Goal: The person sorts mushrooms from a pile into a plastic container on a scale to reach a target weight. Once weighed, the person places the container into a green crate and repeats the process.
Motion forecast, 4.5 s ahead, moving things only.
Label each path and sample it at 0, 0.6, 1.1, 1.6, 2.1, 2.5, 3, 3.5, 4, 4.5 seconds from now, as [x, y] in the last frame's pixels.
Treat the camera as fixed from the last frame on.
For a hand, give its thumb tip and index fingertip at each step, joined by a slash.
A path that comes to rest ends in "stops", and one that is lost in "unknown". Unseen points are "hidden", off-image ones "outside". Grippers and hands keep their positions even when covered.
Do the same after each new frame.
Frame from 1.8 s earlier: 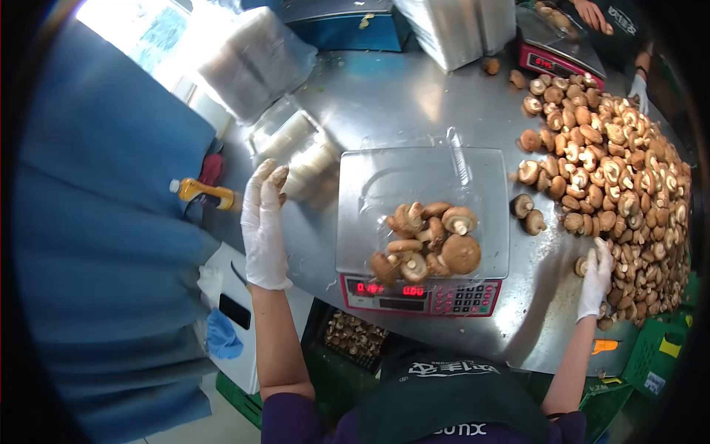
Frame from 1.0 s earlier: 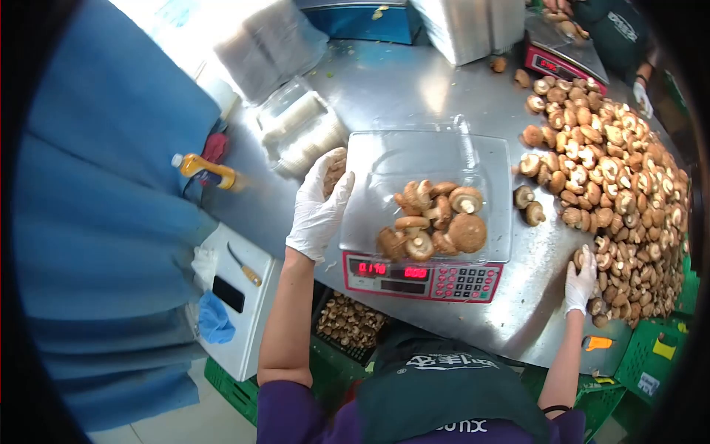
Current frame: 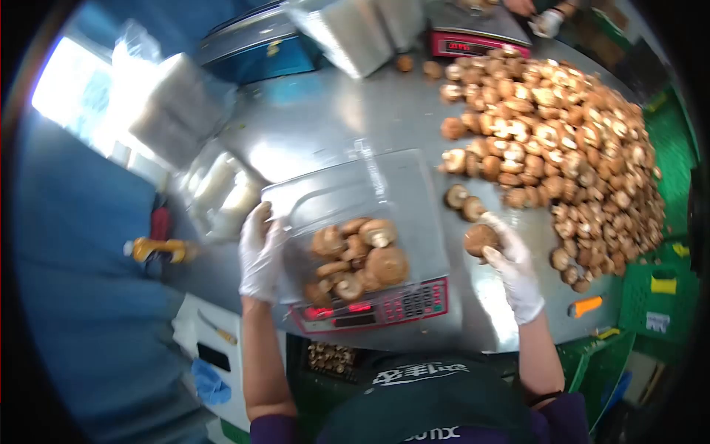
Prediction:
brown shiitake mushroom: [480, 240] [335, 283] [334, 285] [334, 285] [331, 285] [342, 262] [530, 238] [335, 381] hidden hidden
left hand: [278, 219]/[268, 203] [284, 216]/[270, 198] [216, 225]/[208, 208] [312, 277]/[292, 242] [340, 302]/[323, 264] [329, 297]/[304, 257] [357, 270]/[359, 230] [209, 260]/[182, 223] [267, 266]/[256, 241] [322, 287]/[340, 258]
right hand: [482, 250]/[483, 219] [349, 292]/[342, 258] [462, 236]/[457, 224] [386, 258]/[373, 240] [355, 252]/[350, 246] [354, 269]/[345, 249] [541, 234]/[537, 231] [373, 391]/[355, 363] [430, 343]/[416, 328] [482, 274]/[474, 265]

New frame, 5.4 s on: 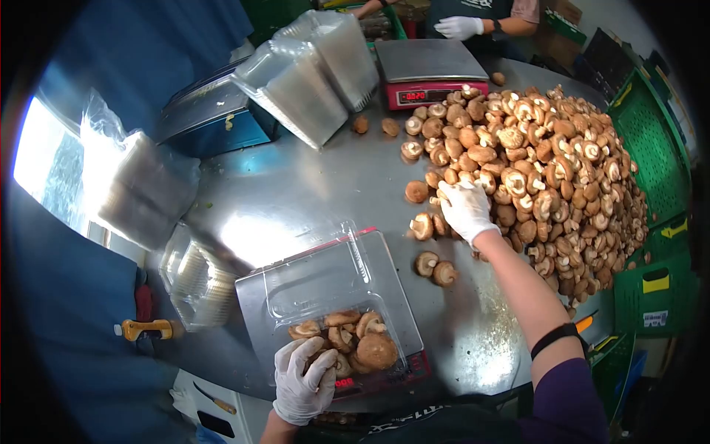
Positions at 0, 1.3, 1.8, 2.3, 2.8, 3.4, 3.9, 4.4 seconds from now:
brown shiitake mushroom: [322, 357] [248, 360] [250, 367] [171, 365] hidden hidden hidden hidden
brown shiitake mushroom: [453, 186] [389, 247] [308, 372] [293, 400] [321, 375] [348, 348] [334, 341] [334, 341]
small shiitake mushroom: hidden hidden hidden [454, 292] [502, 313] [499, 320] stops
left hand: [331, 370]/[335, 354] [250, 368]/[236, 348] [261, 374]/[238, 354] [203, 361]/[171, 330] [335, 374]/[320, 356] [334, 352]/[333, 315] [274, 294]/[249, 266] [298, 391]/[276, 365]
right hand: [443, 201]/[443, 191] [392, 254]/[386, 229] [309, 368]/[302, 346] [459, 309]/[453, 292] [496, 312]/[502, 291] [439, 334]/[437, 312] [387, 358]/[381, 347] [410, 353]/[403, 340]

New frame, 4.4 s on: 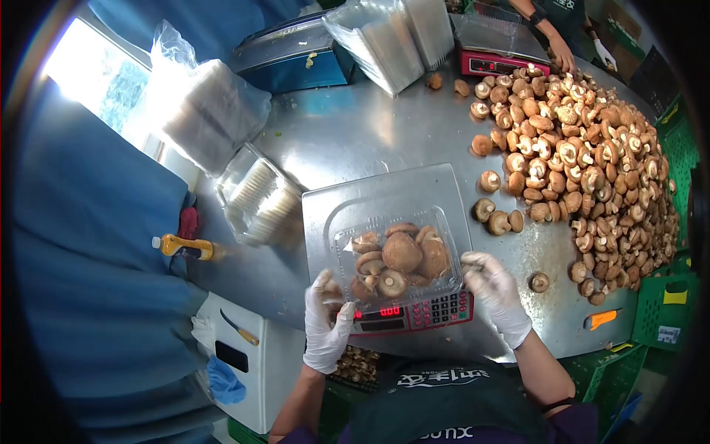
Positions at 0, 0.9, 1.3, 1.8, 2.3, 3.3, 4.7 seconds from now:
clear plastic clamshell container: [397, 260] [411, 247] [407, 253] [523, 374] [559, 414] [583, 390] [583, 390]
clear plastic clamshell container: hidden [252, 201] [260, 195] hidden hidden [457, 243] [457, 243]
bunch of shiitake mushrooms: hidden hidden hidden hidden hidden [610, 266] [583, 265]
left hand: [349, 304]/[333, 273] [240, 212]/[230, 201] [255, 215]/[252, 209] unknown
right hand: [469, 274]/[463, 262] [546, 178]/[536, 172] [417, 226]/[423, 220] unknown

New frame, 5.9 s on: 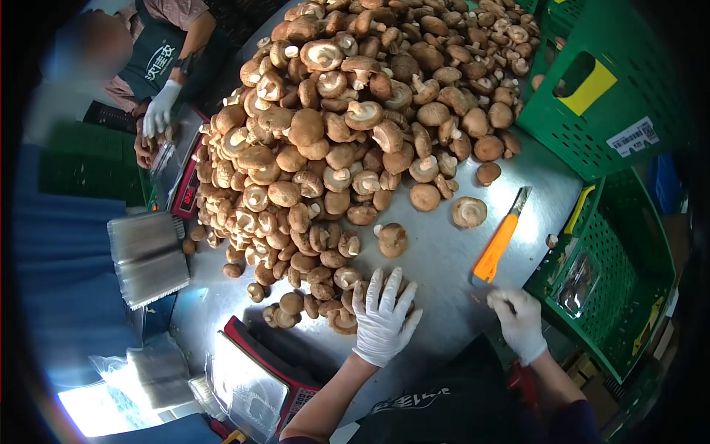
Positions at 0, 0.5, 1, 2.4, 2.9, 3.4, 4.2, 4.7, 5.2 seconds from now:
bunch of shiitake mushrooms: [349, 302] [371, 294] [371, 294] hidden hidden hidden hidden hidden hidden
handful of shiitake mushrooms: hidden hidden hidden [396, 202] [375, 256] [376, 284] [357, 304] [376, 311] [385, 334]
left hand: [413, 308]/[411, 283] [483, 255]/[487, 224] [483, 232]/[481, 205] [421, 244]/[392, 187] [392, 284]/[359, 247] [391, 306]/[373, 274] [368, 436]/[361, 428] [394, 347]/[368, 323] [405, 364]/[350, 358]
right hand: [495, 299]/[496, 301] [527, 349]/[530, 352] [547, 255]/[548, 235] [401, 215]/[405, 176] [393, 252]/[386, 222] [390, 306]/[374, 276] [386, 254]/[370, 239] [388, 334]/[380, 315] [410, 350]/[416, 307]

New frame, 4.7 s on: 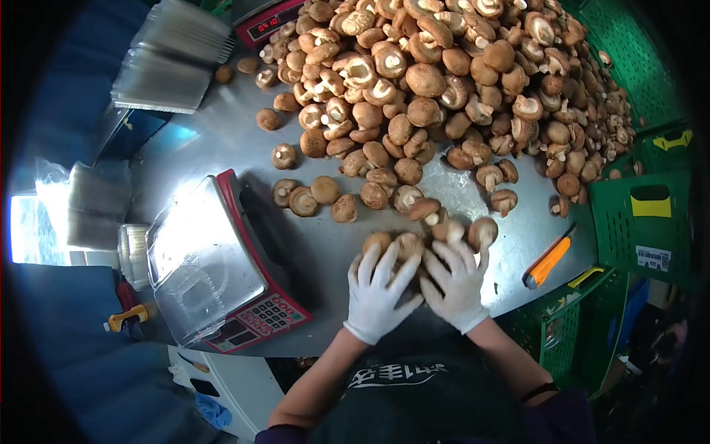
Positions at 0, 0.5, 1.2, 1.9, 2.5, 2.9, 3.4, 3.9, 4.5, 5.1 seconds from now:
handful of shiitake mushrooms: [422, 250] [411, 278] [420, 244] [410, 247] [402, 268] [344, 277] [170, 299] [181, 292] stops
tan shiitake mushroom: hidden hidden hidden hidden hidden hidden hidden hidden [315, 257] [296, 289]
round brown shiitake mushroom: hidden hidden hidden hidden hidden hidden [331, 295] [331, 295] [402, 267] [382, 268]
large shiitake mushroom: hidden hidden hidden hidden hidden hidden [166, 275] [174, 271] [184, 266] [184, 266]
left hand: [418, 296]/[419, 257] [406, 320]/[370, 287] [426, 282]/[414, 211] [414, 282]/[411, 218] [407, 300]/[396, 244] [353, 326]/[306, 262] [193, 329]/[151, 300] [201, 313]/[165, 278] [325, 296]/[322, 267] [297, 314]/[282, 285]
right hand: [422, 280]/[428, 255] [430, 307]/[471, 266] [433, 230]/[435, 205] [426, 237]/[427, 216] [427, 265]/[425, 244] [374, 263]/[369, 232] [157, 310]/[147, 285] [178, 299]/[164, 279] [395, 280]/[394, 251] [381, 269]/[382, 239]

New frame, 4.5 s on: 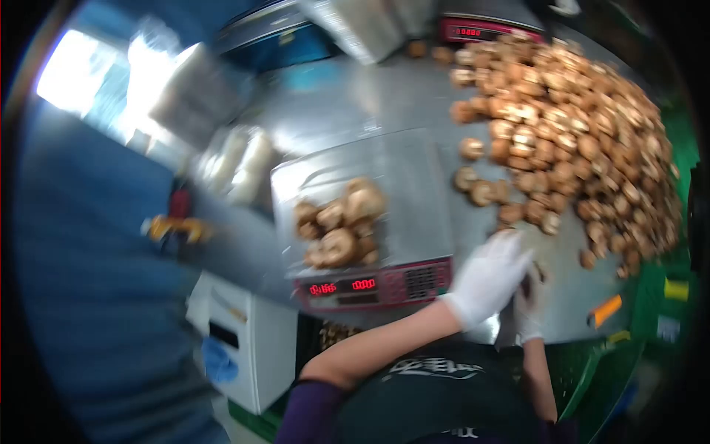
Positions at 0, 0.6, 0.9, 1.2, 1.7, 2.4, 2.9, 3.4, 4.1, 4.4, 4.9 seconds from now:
clear plastic clamshell container: [333, 220] [333, 220] [333, 220] [336, 215] [350, 215] [350, 216] [348, 218] [338, 226] [353, 218] [350, 219] [365, 225]
handful of shiitake mushrooms: [338, 228] [338, 228] [338, 228] [334, 225] [355, 227] [362, 232] [356, 235] [328, 232] stops
tan shiitake mushroom: [508, 239] [491, 264] [287, 246] [291, 243] hidden hidden hidden [308, 246] stops
large shiitake mushroom: [364, 200] [364, 200] [364, 200] [364, 193] [388, 201] [398, 218] [394, 226] [406, 224] [383, 191] [370, 193] [357, 188]
left hand: [508, 273]/[521, 247] [485, 282]/[501, 250] [318, 254]/[294, 223] [303, 250]/[295, 217] [340, 251]/[336, 210] [353, 250]/[348, 215] [360, 253]/[348, 211] [198, 234]/[190, 215] [294, 195]/[272, 176] [262, 180]/[259, 158] [322, 277]/[313, 261]
right hand: [517, 286]/[529, 261] [522, 270]/[533, 246] [408, 231]/[408, 182] [363, 218]/[336, 175] [378, 223]/[369, 190] [391, 209]/[393, 186] [387, 243]/[372, 198] [502, 202]/[498, 183] [378, 223]/[376, 176] [393, 205]/[377, 177] [421, 242]/[422, 232]

